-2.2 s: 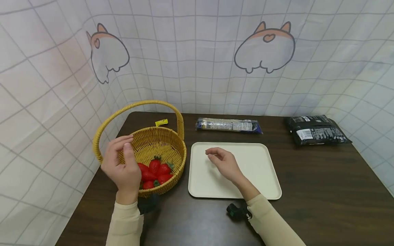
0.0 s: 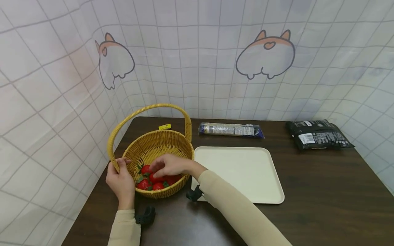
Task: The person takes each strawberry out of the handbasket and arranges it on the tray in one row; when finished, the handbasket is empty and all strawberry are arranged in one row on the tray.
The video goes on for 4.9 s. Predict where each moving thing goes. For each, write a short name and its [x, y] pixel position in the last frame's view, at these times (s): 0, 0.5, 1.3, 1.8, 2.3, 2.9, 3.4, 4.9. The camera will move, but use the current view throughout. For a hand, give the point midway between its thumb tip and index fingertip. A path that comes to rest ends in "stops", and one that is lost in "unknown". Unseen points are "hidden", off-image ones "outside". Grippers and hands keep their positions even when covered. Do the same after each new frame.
red strawberry: [154, 178] [154, 178] [154, 178] [155, 178] [155, 178] [156, 167] [162, 159] [207, 154]
right hand: [153, 172] [154, 177] [157, 176] [158, 178] [158, 180] [155, 164] [161, 158] [205, 150]

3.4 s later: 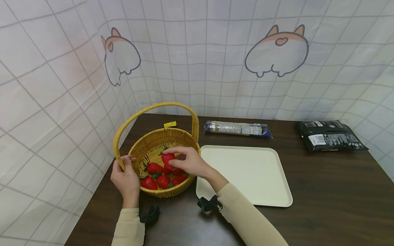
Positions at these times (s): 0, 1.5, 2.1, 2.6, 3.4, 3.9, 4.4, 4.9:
red strawberry: [168, 159] [213, 153] [204, 161] stops
right hand: [167, 157] [211, 149] [202, 157] [202, 158] [209, 145] [181, 155] [159, 164] [158, 177]

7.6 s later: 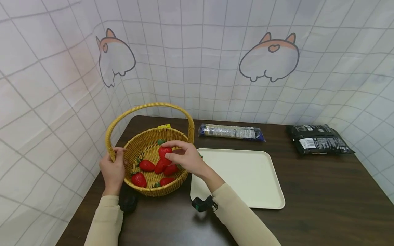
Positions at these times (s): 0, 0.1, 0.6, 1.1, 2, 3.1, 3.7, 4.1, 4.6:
red strawberry: [165, 154] [172, 154] [202, 148] [214, 155] [212, 164] stops
right hand: [165, 150] [172, 150] [201, 145] [212, 151] [209, 160] [209, 161] [215, 148] [197, 152] [170, 160]

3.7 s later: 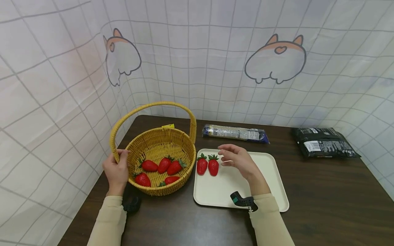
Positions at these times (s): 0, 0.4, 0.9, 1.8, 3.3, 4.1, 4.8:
red strawberry: [142, 180] [142, 180] [142, 180] [143, 181] [151, 175] [180, 154] [207, 156]
right hand: [218, 149] [201, 152] [174, 160] [142, 168] [148, 173] [177, 149] [205, 152]

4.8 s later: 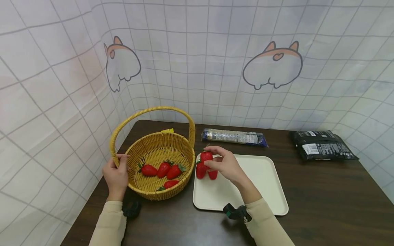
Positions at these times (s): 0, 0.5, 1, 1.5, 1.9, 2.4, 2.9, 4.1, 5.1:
red strawberry: [206, 159] [222, 159] [228, 166] [229, 170] [227, 170] [224, 171] stops
right hand: [204, 155] [218, 155] [223, 161] [224, 165] [224, 165] [222, 165] [220, 166] [217, 152] [167, 168]

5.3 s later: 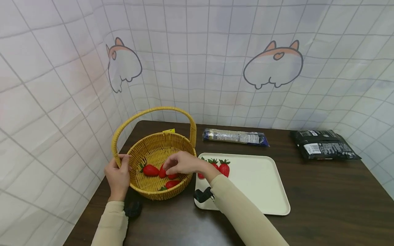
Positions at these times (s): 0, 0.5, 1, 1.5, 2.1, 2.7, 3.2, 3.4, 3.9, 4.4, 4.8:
red strawberry: [172, 184] [170, 185] [169, 184] [167, 178] [174, 164] [198, 162] [222, 157] [230, 156] [244, 162] [245, 168] [242, 171]
right hand: [166, 171] [166, 183] [168, 183] [161, 173] [171, 156] [197, 157] [220, 153] [228, 152] [241, 157] [241, 163] [238, 166]

